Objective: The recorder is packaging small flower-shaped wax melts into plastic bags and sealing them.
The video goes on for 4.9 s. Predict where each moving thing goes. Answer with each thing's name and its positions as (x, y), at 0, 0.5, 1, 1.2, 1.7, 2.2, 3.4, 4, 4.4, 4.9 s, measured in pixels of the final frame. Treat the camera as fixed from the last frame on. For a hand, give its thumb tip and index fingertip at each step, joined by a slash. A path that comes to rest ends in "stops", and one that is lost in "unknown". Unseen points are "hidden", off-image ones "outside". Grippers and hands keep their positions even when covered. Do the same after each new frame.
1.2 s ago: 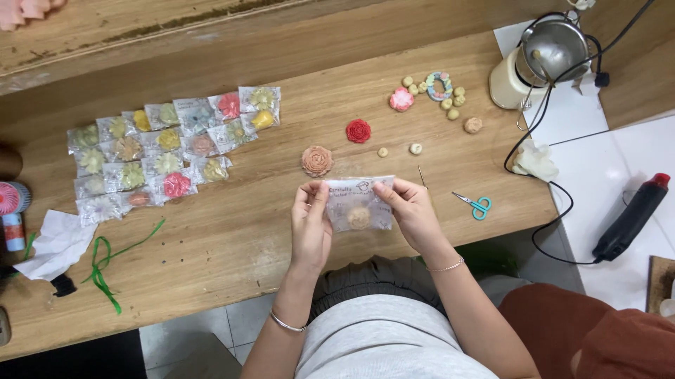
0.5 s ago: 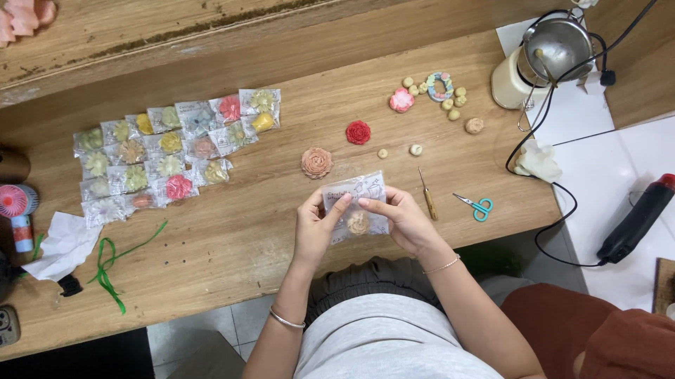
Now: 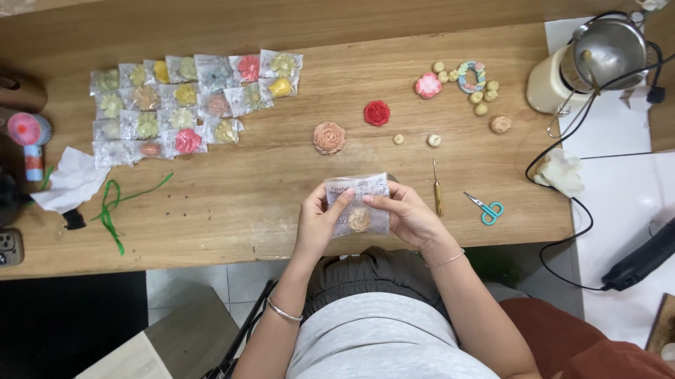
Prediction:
small printed plastic bag with a cream flower wax melt: (358, 206) (365, 196) (376, 183) (375, 179) (349, 178) (321, 157) (354, 162) (370, 154) (379, 146) (379, 147)
left hand: (349, 192)/(352, 187) (374, 218)/(344, 171) (388, 203)/(373, 174) (386, 201)/(369, 168) (351, 209)/(352, 183) (302, 161)/(315, 141) (337, 156)/(340, 145) (350, 151)/(350, 127) (352, 158)/(330, 106) (359, 147)/(357, 141)
right hand: (371, 196)/(364, 184) (370, 190)/(366, 185) (385, 169)/(375, 165) (386, 163)/(377, 160) (364, 140)/(350, 135) (336, 126)/(336, 103) (386, 160)/(393, 148) (399, 150)/(418, 126) (407, 153)/(414, 145) (402, 145)/(407, 140)

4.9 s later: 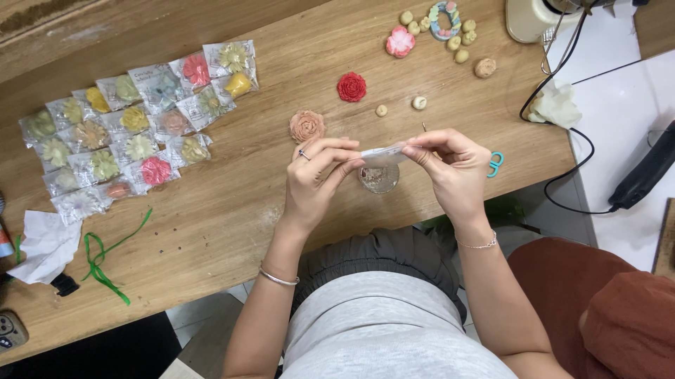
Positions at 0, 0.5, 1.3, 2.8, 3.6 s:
small printed plastic bag with a cream flower wax melt: (381, 158) (370, 169) (353, 181) (237, 186) (243, 190)
left hand: (359, 164)/(356, 158) (344, 153)/(347, 146) (351, 208)/(347, 170) (221, 194)/(221, 183) (242, 242)/(195, 187)
right hand: (406, 151)/(411, 144) (400, 140)/(401, 123) (371, 169)/(366, 160) (256, 182)/(256, 179) (276, 174)/(276, 188)

